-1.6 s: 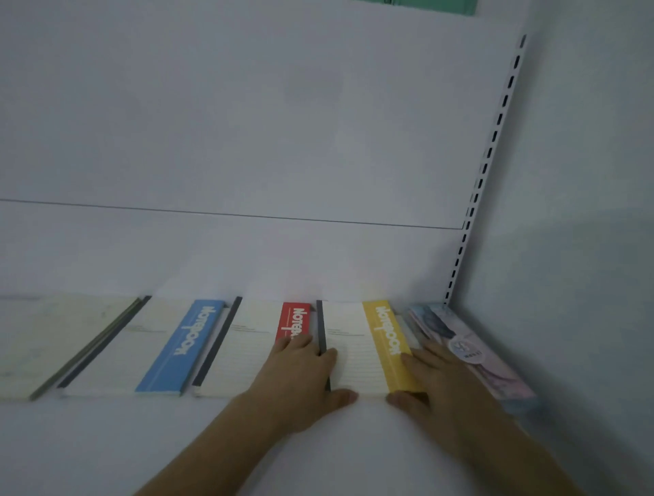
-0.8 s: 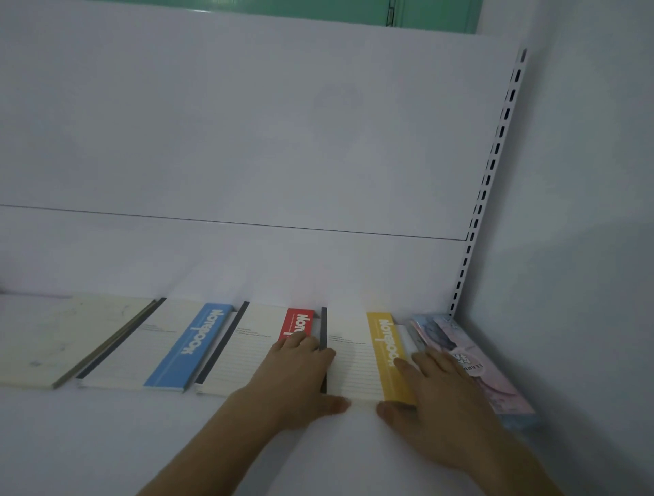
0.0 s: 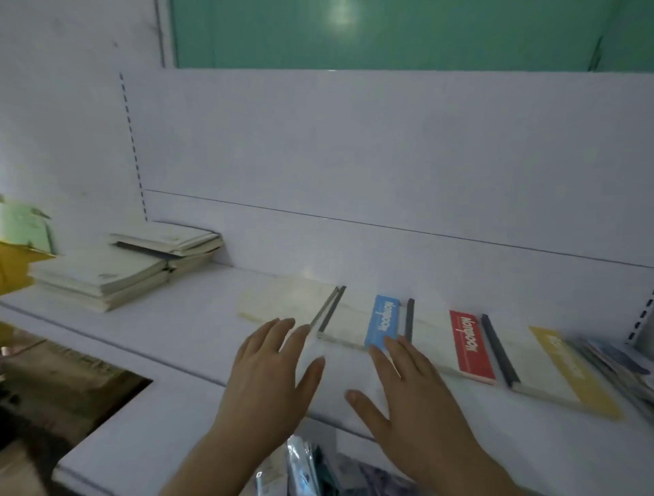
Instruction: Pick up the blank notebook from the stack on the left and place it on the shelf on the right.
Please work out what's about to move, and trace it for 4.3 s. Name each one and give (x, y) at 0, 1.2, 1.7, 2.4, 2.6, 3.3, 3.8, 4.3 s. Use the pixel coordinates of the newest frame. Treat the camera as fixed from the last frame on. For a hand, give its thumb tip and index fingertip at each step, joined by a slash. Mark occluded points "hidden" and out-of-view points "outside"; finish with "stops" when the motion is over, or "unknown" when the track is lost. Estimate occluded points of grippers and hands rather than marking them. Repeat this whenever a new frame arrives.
blank cream notebook: (97, 266) (97, 266) (70, 262) (86, 225) (76, 228) (78, 220) (80, 222) (144, 245)
blank cream notebook: hidden hidden hidden hidden (64, 271) (42, 232) (59, 234) (122, 263)
left hand: (319, 357)/(305, 335) (64, 274)/(68, 247) (41, 250)/(42, 216) (34, 225)/(35, 216) (19, 227)/(19, 217) (23, 218)/(28, 209) (26, 228)/(40, 225) (111, 256)/(118, 253)
right hand: (354, 388)/(369, 330) (61, 276)/(103, 253) (46, 252)/(66, 252) (59, 231)/(63, 236) (60, 268)/(97, 253) (60, 230)/(59, 234) (91, 252)/(85, 262) (134, 290)/(133, 271)

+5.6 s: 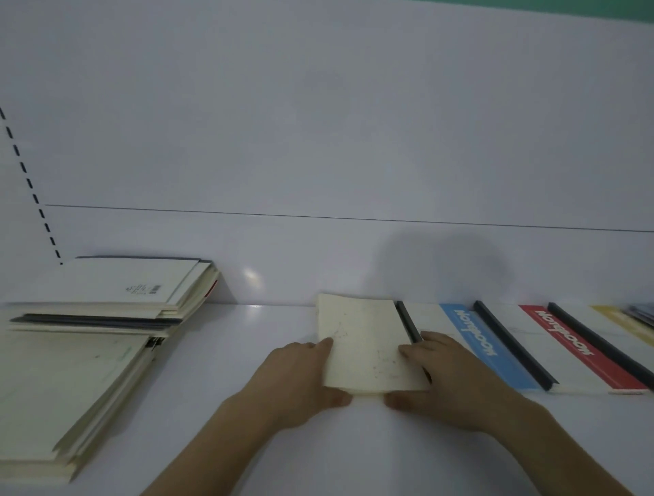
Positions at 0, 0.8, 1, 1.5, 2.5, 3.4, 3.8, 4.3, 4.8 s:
blank cream notebook: (368, 343) (365, 345) (355, 346) (340, 350) (340, 350) (340, 350) (340, 350) hidden hidden
blank cream notebook: (56, 384) (56, 384) (56, 384) (56, 384) (37, 324) outside (40, 323) (226, 302) hidden
blank cream notebook: hidden hidden hidden hidden outside outside outside (244, 354) (375, 322)
left hand: (351, 392)/(332, 335) (343, 387)/(327, 336) (325, 370)/(307, 317) (32, 393)/(29, 356) outside outside outside (186, 360)/(185, 321) (336, 302)/(338, 294)
right hand: (383, 393)/(398, 349) (384, 386)/(396, 337) (351, 389)/(364, 328) (25, 466)/(93, 366) outside outside/(34, 371) outside (273, 429)/(322, 357) (384, 381)/(410, 313)

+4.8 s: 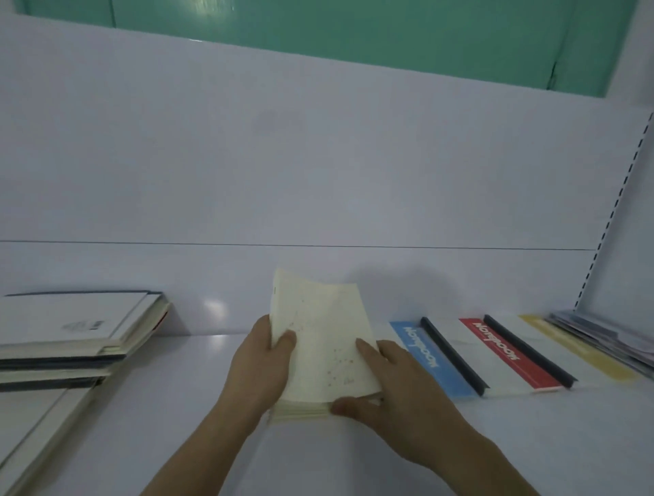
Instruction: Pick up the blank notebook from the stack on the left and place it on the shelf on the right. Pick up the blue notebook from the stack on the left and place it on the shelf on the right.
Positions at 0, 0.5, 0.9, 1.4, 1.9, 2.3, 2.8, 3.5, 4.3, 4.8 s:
blank cream notebook: (324, 343) (313, 360) stops
blue-striped notebook: (26, 424) (26, 424) (26, 424) (26, 424) (26, 424) (26, 424) (52, 393) (6, 354) outside (63, 365)
left hand: (286, 326)/(288, 317) (289, 344)/(270, 357) (321, 393)/(279, 333) (321, 403)/(285, 339) (157, 398)/(149, 378) outside outside outside outside outside
right hand: (329, 398)/(355, 331) (324, 404)/(345, 349) (328, 403)/(347, 352) (334, 406)/(348, 351) (200, 432)/(220, 383) outside outside outside outside (9, 487)/outside

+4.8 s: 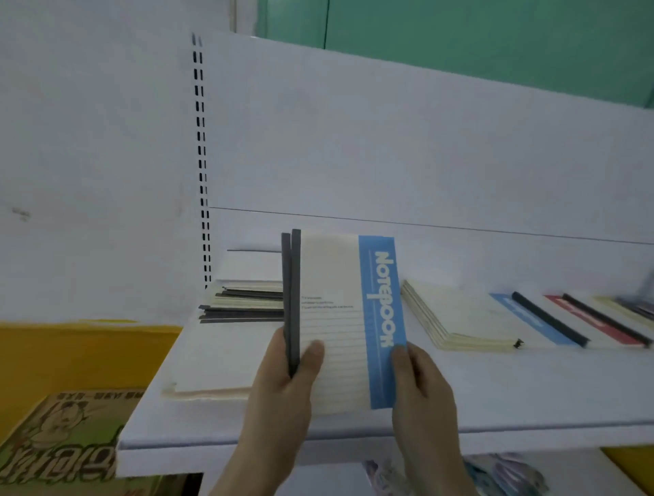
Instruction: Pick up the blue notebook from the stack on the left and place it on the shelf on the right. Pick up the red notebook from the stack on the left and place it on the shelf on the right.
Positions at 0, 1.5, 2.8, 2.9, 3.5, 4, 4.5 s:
blue-striped notebook: (349, 322) (557, 315) (519, 321) stops
red-striped notebook: (225, 356) (225, 356) (225, 356) (225, 356) (225, 356) (225, 356) (261, 341)
left hand: (316, 342)/(318, 325) (586, 353)/(537, 305) (565, 329)/(524, 301) (547, 323)/(522, 305) (430, 397)/(401, 366) (284, 394)/(253, 350) (247, 361)/(232, 334)
right hand: (400, 344)/(383, 351) (610, 347)/(596, 328) (593, 337)/(554, 309) (592, 338)/(556, 309) (502, 421)/(448, 367) (322, 397)/(312, 355) (295, 356)/(288, 362)

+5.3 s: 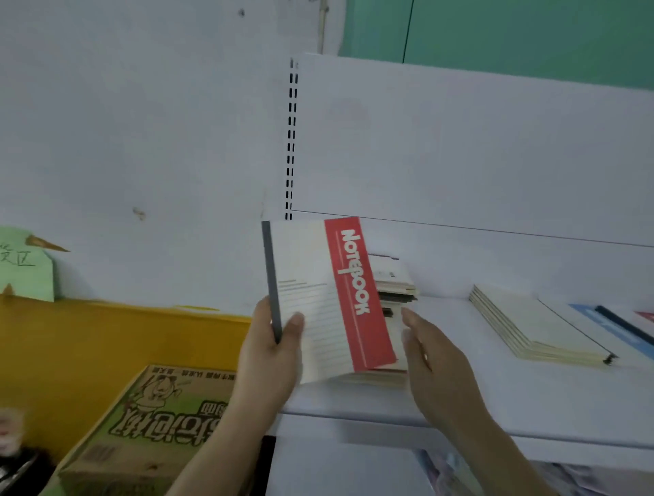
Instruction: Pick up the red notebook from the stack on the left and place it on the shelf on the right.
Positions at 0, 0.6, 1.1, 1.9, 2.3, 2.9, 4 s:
red-striped notebook: (329, 299) (278, 280) (326, 290) hidden hidden hidden hidden
red-striped notebook: (393, 343) (373, 334) (420, 300) (512, 342) outside outside outside
left hand: (299, 312)/(298, 297) (253, 294)/(246, 274) (316, 307)/(322, 289) (463, 342)/(460, 320) outside outside outside
right hand: (399, 330)/(395, 310) (425, 340)/(419, 334) (466, 312)/(449, 313) (558, 386)/(561, 350) outside outside outside

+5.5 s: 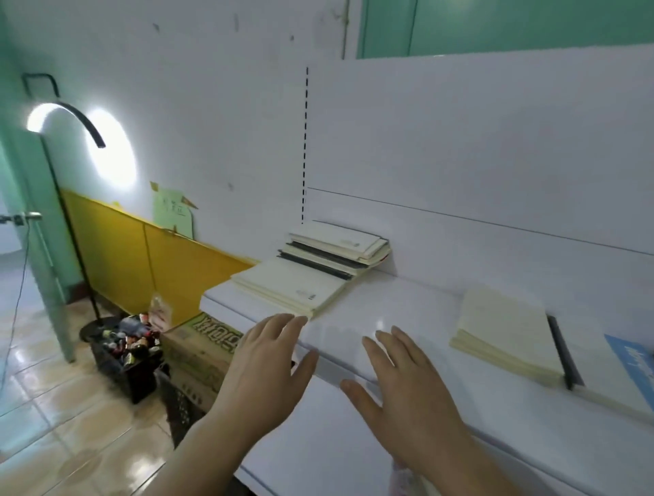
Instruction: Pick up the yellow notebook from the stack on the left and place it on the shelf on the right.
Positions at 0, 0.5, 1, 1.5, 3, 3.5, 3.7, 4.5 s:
yellow-striped notebook: (291, 281) (291, 281) (297, 282) (309, 250) (280, 236) (338, 274) (385, 283) hidden
yellow-striped notebook: hidden hidden hidden (226, 256) (267, 239) (321, 278) (378, 304) outside
left hand: (317, 344)/(307, 306) (280, 287)/(273, 257) (262, 279)/(272, 266) (260, 250)/(271, 238) (248, 239)/(257, 229) (306, 288)/(317, 260) (357, 311)/(361, 263) outside
right hand: (347, 376)/(362, 329) (286, 291)/(307, 267) (280, 282)/(286, 278) (292, 245)/(283, 249) (302, 260)/(294, 272) (353, 312)/(347, 328) (418, 364)/(442, 334) outside

